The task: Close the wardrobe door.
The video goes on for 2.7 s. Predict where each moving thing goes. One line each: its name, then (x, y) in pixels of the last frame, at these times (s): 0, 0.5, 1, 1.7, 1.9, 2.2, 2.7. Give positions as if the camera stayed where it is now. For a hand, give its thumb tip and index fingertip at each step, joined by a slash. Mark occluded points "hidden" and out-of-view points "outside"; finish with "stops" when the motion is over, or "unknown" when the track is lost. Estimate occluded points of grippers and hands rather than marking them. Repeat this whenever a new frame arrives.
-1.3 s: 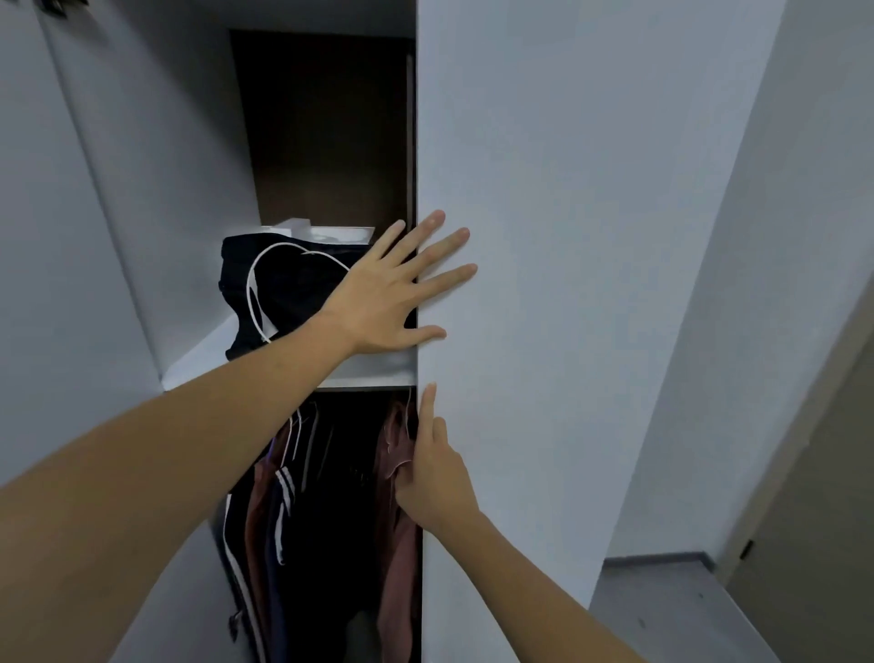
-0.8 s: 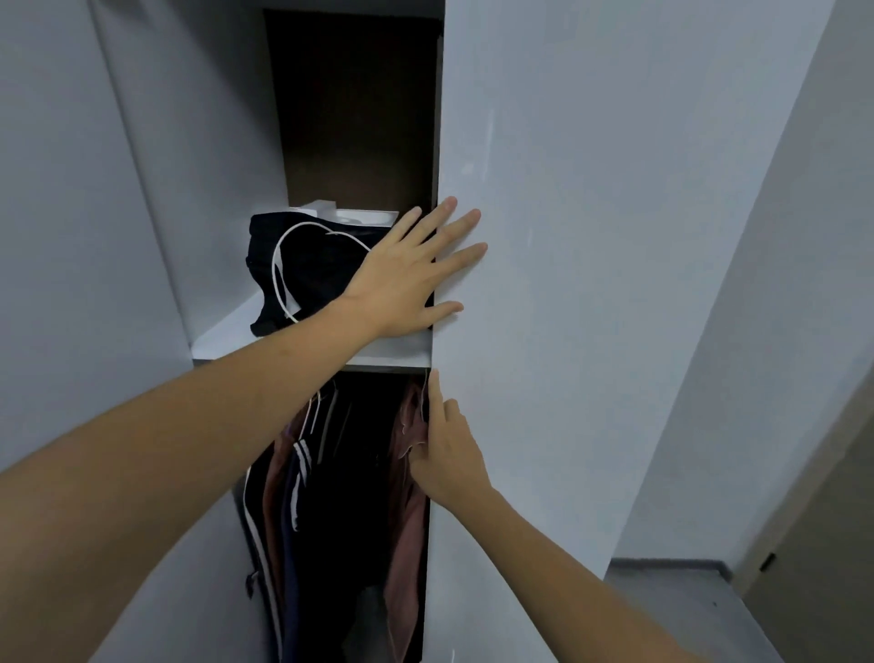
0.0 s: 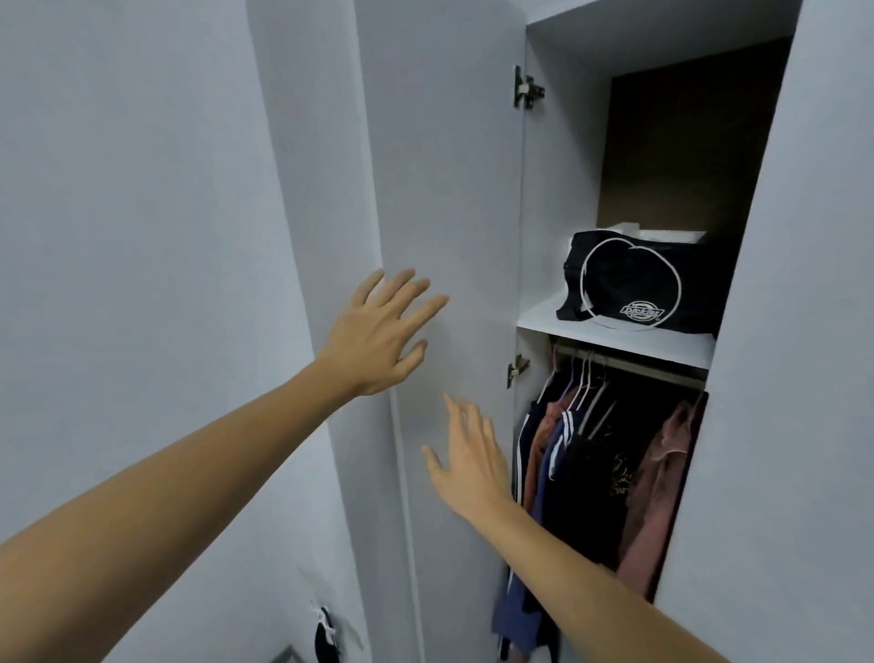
white wardrobe door: (453, 342) (426, 315) (455, 306) (590, 273) (589, 275) (590, 264) (589, 263)
left hand: (424, 340)/(435, 294) (409, 309)/(421, 261) (462, 313)/(493, 271) (710, 266)/(708, 188) (733, 264)/(733, 189) (748, 256)/(751, 192) (757, 247)/(752, 192)
right hand: (427, 441)/(451, 389) (384, 402)/(418, 351) (440, 421)/(463, 362) (653, 414)/(704, 360) (669, 403)/(739, 361) (683, 400)/(737, 361) (688, 407)/(734, 366)

